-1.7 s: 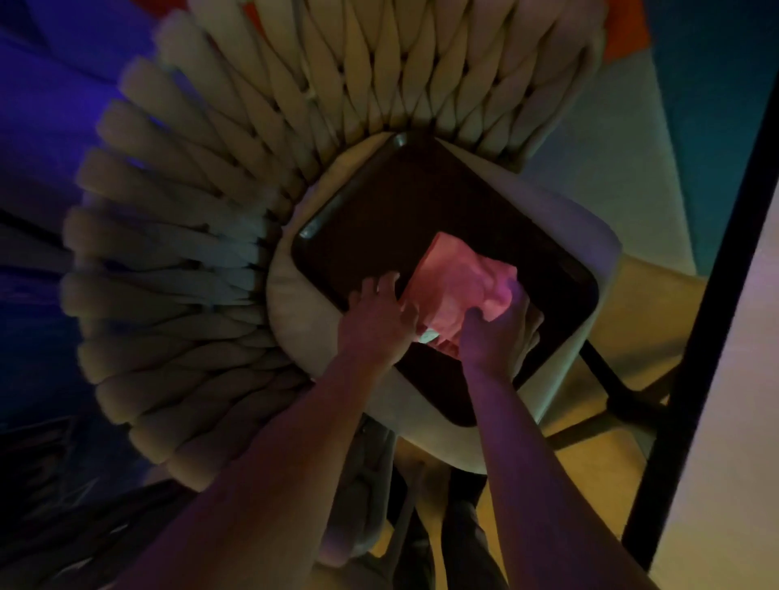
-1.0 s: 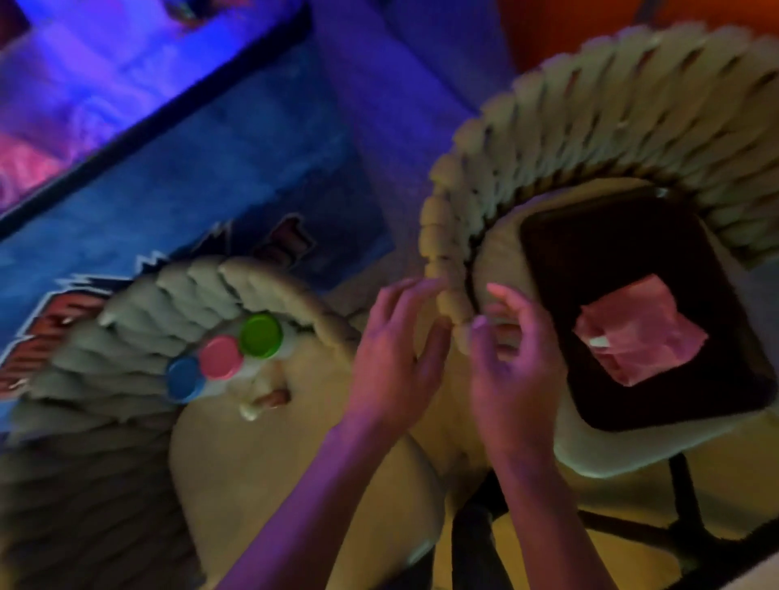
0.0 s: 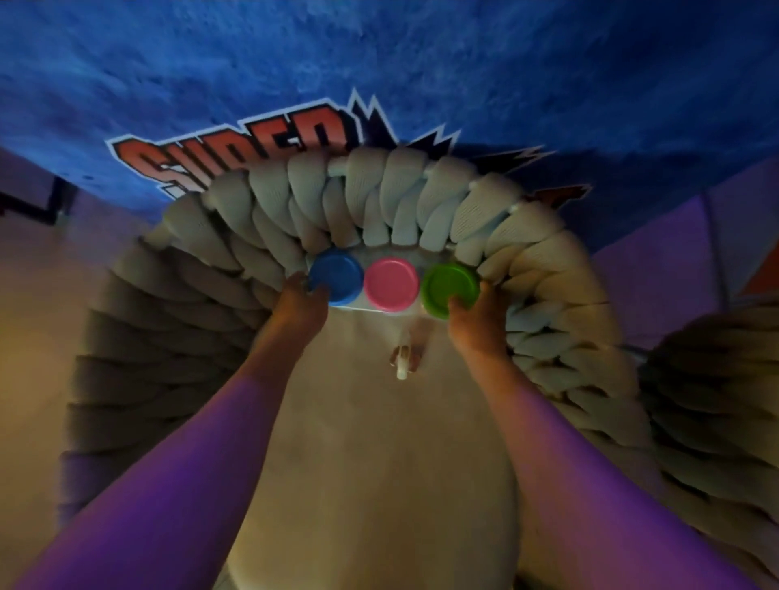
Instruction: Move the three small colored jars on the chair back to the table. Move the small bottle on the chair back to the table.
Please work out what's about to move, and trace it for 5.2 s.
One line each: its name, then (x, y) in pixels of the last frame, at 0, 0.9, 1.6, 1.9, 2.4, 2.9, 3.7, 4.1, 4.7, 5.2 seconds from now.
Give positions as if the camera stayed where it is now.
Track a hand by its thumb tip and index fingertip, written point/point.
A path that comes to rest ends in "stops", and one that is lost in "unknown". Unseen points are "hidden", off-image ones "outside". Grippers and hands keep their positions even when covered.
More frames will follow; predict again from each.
set of three jars with blue, pink and green lids: (392, 287) (537, 373) hidden hidden hidden hidden hidden hidden hidden hidden
left hand: (325, 290)/(313, 282) (397, 379)/(376, 308) unknown
right hand: (451, 299)/(478, 281) (709, 451)/(752, 402) unknown

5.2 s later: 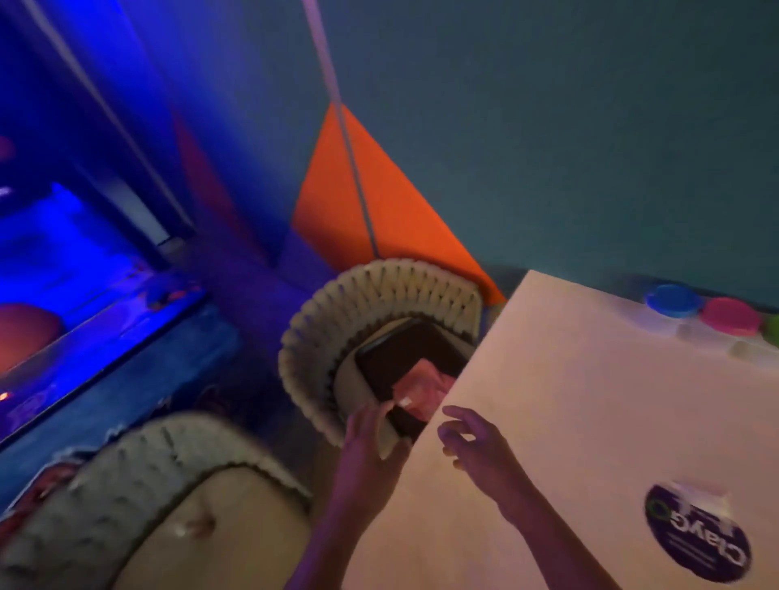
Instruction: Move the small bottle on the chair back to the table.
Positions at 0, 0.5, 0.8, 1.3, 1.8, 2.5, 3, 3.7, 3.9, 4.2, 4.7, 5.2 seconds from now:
small bottle with white spray top: (196, 527) (196, 527) (196, 527) (196, 527) (196, 527) (198, 524) (182, 507) (306, 445) (376, 458) (482, 469) (616, 398) (639, 299)
left hand: (406, 446)/(391, 403) (179, 571)/(168, 540) outside outside/(143, 581) (177, 556)/(169, 551) (191, 533)/(192, 525) (176, 522)/(176, 507) (289, 467)/(299, 438) (357, 477)/(369, 448) (465, 487)/(484, 465) (593, 413)/(616, 389) (617, 309)/(635, 292)
right hand: (439, 430)/(438, 414) (225, 524)/(232, 503) (203, 567)/(212, 546) (207, 547)/(213, 534) (202, 528)/(207, 518) (197, 531)/(204, 521) (186, 518)/(185, 505) (306, 467)/(310, 443) (376, 482)/(379, 455) (489, 498)/(485, 469) (619, 425)/(613, 398) (635, 317)/(632, 306)

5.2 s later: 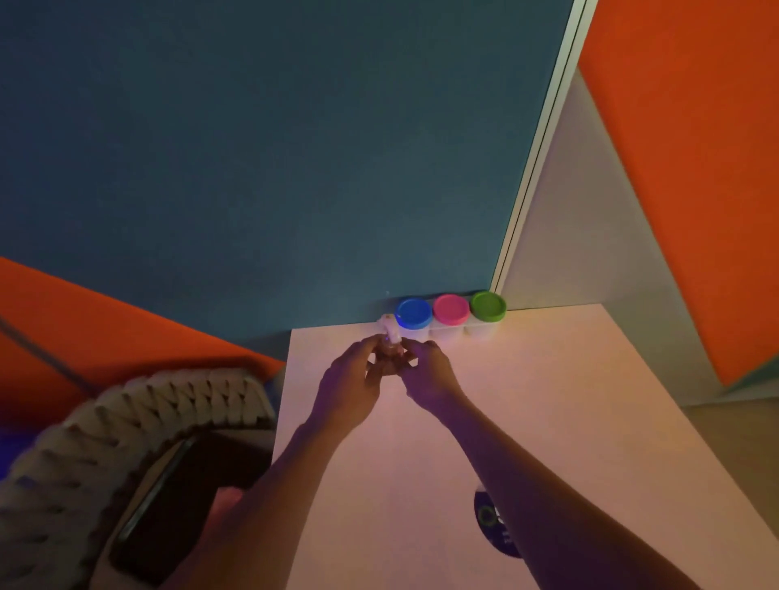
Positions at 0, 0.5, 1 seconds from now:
small bottle with white spray top: (391, 343) (378, 315) (375, 318)
left hand: (378, 364)/(384, 339) (368, 328)/(374, 311) (371, 330)/(373, 319)
right hand: (395, 363)/(389, 351) (385, 334)/(378, 321) (376, 337)/(371, 326)

